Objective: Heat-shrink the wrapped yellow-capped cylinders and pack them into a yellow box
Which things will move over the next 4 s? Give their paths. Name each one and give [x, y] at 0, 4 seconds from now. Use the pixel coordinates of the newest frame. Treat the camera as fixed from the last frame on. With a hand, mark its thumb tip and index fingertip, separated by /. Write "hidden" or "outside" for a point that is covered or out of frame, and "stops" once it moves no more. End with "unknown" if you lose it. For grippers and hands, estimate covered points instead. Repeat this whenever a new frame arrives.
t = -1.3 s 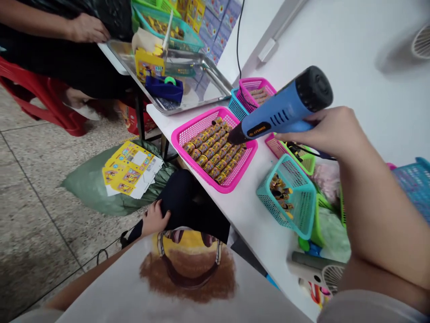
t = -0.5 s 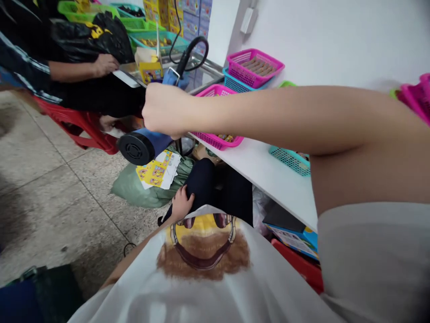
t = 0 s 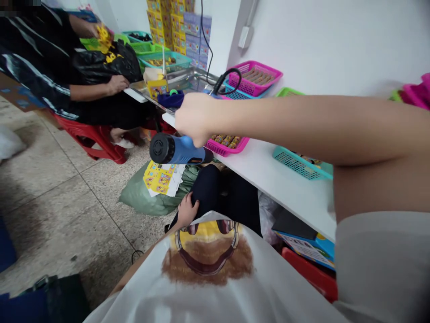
batch of wrapped yellow-capped cylinders: [226, 141] [215, 141]
left hand: [196, 200]/[193, 193] [230, 140]/[224, 145]

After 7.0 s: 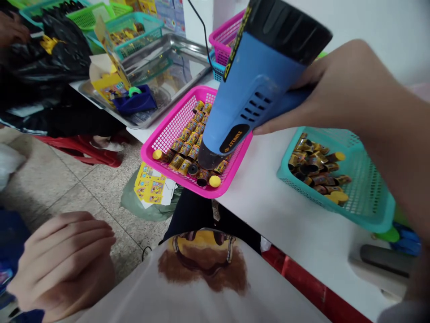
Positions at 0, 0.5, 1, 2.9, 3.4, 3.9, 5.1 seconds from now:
blue heat gun: hidden [293, 46] [213, 69] [282, 59] [235, 92] hidden [239, 99]
batch of wrapped yellow-capped cylinders: [191, 148] [208, 144] [198, 153] stops

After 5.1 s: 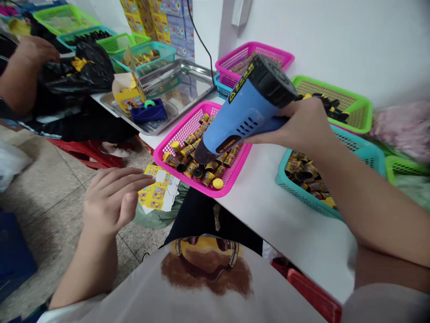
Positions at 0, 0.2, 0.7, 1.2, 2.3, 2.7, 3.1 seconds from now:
blue heat gun: [243, 112] [256, 107] [323, 77] [252, 114] [224, 99] [261, 75] [249, 86]
batch of wrapped yellow-capped cylinders: [200, 157] [200, 157] [207, 147] [205, 154] stops
left hand: [133, 191]/[156, 184] [133, 190]/[155, 186] [222, 177]/[218, 173] [171, 154]/[174, 150] [149, 183]/[159, 182] [197, 146]/[199, 141] [208, 193]/[217, 188]
right hand: [243, 142]/[259, 119] [254, 138]/[273, 114] [289, 121]/[319, 97] [256, 141]/[273, 115] [227, 119]/[244, 105] [253, 112]/[279, 94] [244, 117]/[265, 102]

